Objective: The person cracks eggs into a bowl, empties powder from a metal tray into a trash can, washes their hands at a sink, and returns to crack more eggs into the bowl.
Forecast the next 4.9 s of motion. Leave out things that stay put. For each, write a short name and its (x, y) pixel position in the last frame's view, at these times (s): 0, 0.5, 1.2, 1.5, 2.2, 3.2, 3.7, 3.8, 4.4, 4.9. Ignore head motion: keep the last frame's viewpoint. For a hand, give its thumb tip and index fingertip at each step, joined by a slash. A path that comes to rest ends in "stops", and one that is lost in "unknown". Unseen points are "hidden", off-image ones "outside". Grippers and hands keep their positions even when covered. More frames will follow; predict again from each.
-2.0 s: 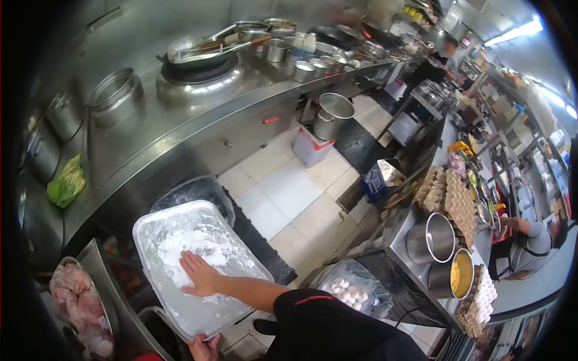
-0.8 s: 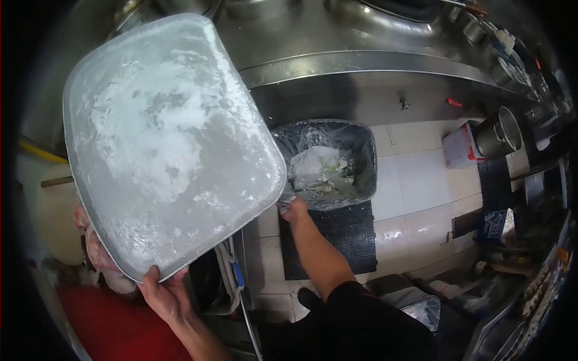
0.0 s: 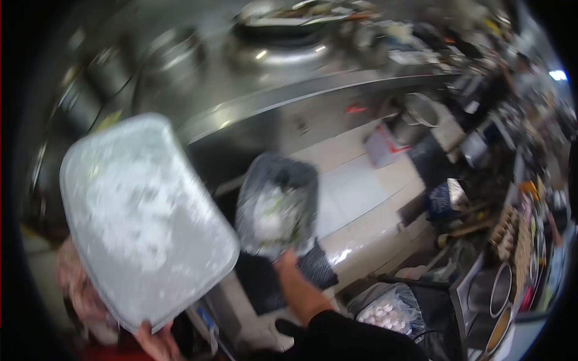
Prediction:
metal tray with white powder: (146, 221) (167, 227) (220, 269) (221, 261) (180, 254) (194, 260) (195, 256) (195, 255) (194, 255) (190, 249)
left hand: (142, 323)/(131, 309) (165, 326)/(146, 308) (202, 346)/(186, 324) (200, 328)/(186, 308) (171, 325)/(151, 311) (175, 314)/(163, 299) (173, 315)/(160, 300) (175, 315)/(161, 299) (174, 315)/(161, 301) (165, 316)/(153, 298)
right hand: (288, 244)/(284, 245) (286, 247)/(284, 249) (242, 252)/(245, 232) (269, 257)/(267, 252) (245, 255)/(243, 241) (298, 260)/(308, 254) (265, 244)/(259, 254) (262, 249)/(256, 260) (306, 202)/(313, 208) (295, 211)/(306, 214)

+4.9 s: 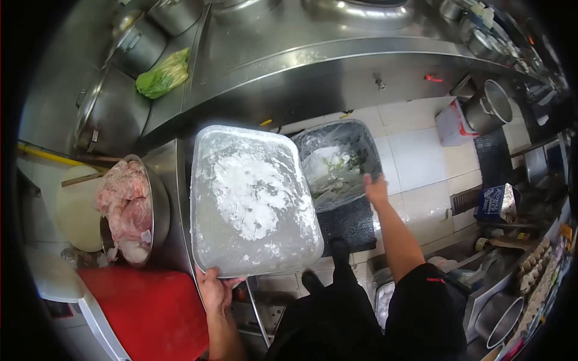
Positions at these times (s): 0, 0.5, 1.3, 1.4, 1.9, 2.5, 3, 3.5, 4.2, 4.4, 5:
metal tray with white powder: (253, 200) (276, 222) (208, 357) outside outside outside outside stops
plastic-lined trash can with food scraps: (336, 164) (295, 170) stops
left hand: (217, 269)/(206, 249) (223, 249)/(227, 236) outside/(183, 360) outside unknown
right hand: (365, 176)/(373, 181) (342, 237)/(341, 237) (404, 351)/(415, 322) outside unknown

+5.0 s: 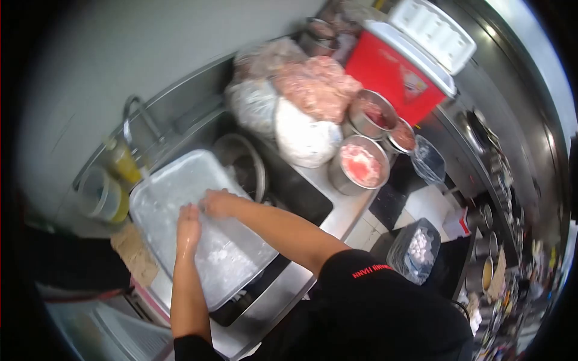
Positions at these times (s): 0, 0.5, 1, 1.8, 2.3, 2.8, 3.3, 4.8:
white egg: hidden hidden hidden (476, 315) (491, 264) (496, 262) (487, 274) hidden
white egg: hidden hidden hidden (462, 333) (485, 302) (488, 284) (487, 280) hidden
left hand: (190, 205)/(194, 209) (368, 232)/(379, 229) (459, 267)/(461, 260) (470, 315)/(470, 319) (493, 264)/(491, 266) (498, 263)/(496, 264) (484, 273)/(488, 272) (473, 221)/(472, 211)
right hand: (203, 207)/(206, 201) (385, 226)/(386, 225) (449, 286)/(451, 285) (458, 335)/(464, 336) (487, 303)/(485, 302) (489, 278)/(487, 286) (485, 276)/(488, 282) (483, 324)/(480, 326)

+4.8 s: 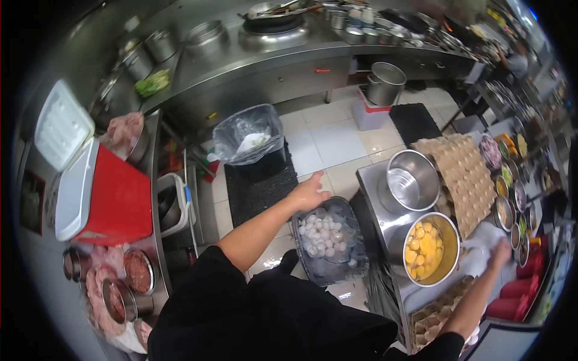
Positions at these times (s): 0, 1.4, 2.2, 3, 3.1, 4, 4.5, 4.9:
white egg: (447, 326) (447, 326) (447, 271) (434, 251) (435, 248) hidden hidden hidden
white egg: (435, 346) (435, 346) (443, 333) (444, 263) (443, 261) hidden hidden hidden
white egg: (457, 306) (457, 306) (457, 306) (457, 306) (457, 306) (457, 306) (458, 307) (433, 257)
white egg: (446, 336) (446, 336) (446, 336) (446, 336) (446, 336) (446, 336) (446, 336) (452, 308)
left hand: (329, 195)/(320, 171) (401, 301)/(426, 291) (450, 274)/(455, 261) (428, 259)/(438, 244) (427, 257)/(437, 242) (375, 257)/(397, 233) (451, 313)/(460, 312) (437, 257)/(440, 250)
right hand: (502, 237)/(499, 242) outside/(452, 358) (446, 336)/(451, 322) (434, 264)/(450, 258) (434, 262)/(450, 257) (419, 278)/(448, 262) (444, 343)/(452, 336) (456, 313)/(457, 300)

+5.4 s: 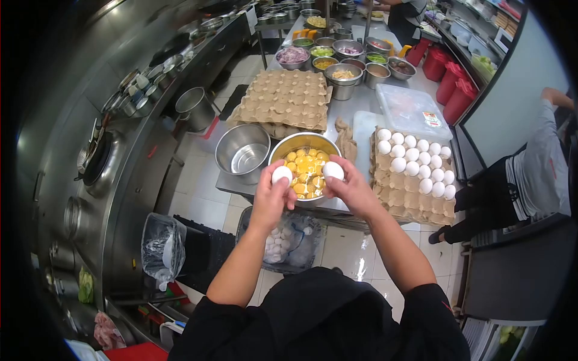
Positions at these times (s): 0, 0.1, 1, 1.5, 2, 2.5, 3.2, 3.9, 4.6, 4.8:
white egg: (282, 176) (292, 169) (305, 155) (249, 204) hidden hidden hidden hidden hidden hidden
white egg: (333, 171) (331, 167) (318, 151) (253, 195) hidden hidden hidden hidden hidden hidden
white egg: (398, 165) (398, 165) (398, 165) (398, 165) (398, 164) (384, 159) (286, 171) (301, 167) (296, 158) (282, 168)
white egg: (425, 186) (425, 186) (425, 186) (425, 186) (425, 184) (420, 171) (333, 168) (315, 165) (312, 153) (292, 158)
left hand: (291, 180)/(284, 164) (304, 175)/(296, 159) (308, 163)/(300, 151) (256, 221)/(246, 192) (394, 184)/(400, 165) (383, 162)/(389, 141) (294, 173)/(288, 160) (305, 175)/(298, 164) (301, 166)/(290, 154) (289, 173)/(279, 159)
right hand: (325, 183)/(329, 162) (323, 177)/(329, 156) (309, 158)/(319, 141) (244, 209)/(251, 180) (426, 190)/(426, 176) (422, 174)/(418, 161) (328, 178)/(330, 157) (316, 176)/(314, 158) (302, 160)/(312, 146) (281, 168)/(291, 157)

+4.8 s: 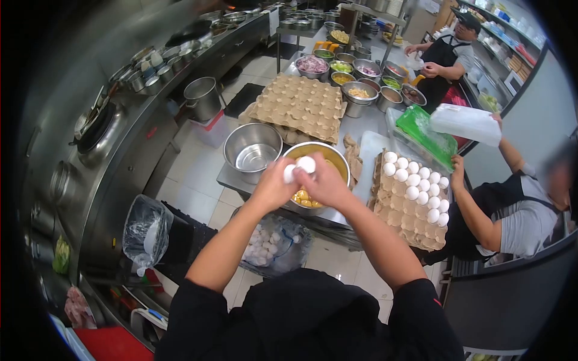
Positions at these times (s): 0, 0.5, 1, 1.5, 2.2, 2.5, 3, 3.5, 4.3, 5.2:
clear plastic bag: (415, 64) (415, 64) (415, 64) (415, 64) (415, 64) (415, 64) (415, 64) (415, 64) (250, 116) hidden
white egg: (412, 193) (412, 193) (414, 192) (308, 187) (313, 175) (310, 171) (307, 159) (250, 222) hidden hidden
white egg: (433, 216) (433, 216) (434, 215) (373, 195) (327, 177) (330, 168) (315, 159) hidden hidden hidden
left hand: (301, 180)/(292, 164) (298, 220)/(297, 194) (417, 199)/(422, 190) (315, 193)/(310, 179) (317, 184)/(315, 165) (317, 180)/(309, 165) (311, 168)/(304, 153) (253, 234)/(236, 208) (247, 193)/(223, 160) (141, 191)/(122, 190)
right hand: (296, 172)/(305, 164) (360, 195)/(365, 184) (436, 223)/(437, 212) (374, 199)/(370, 187) (323, 187)/(329, 167) (323, 175)/(331, 161) (316, 167)/(321, 156) (295, 158)/(294, 132) (267, 164)/(273, 149) (352, 179)/(366, 146)

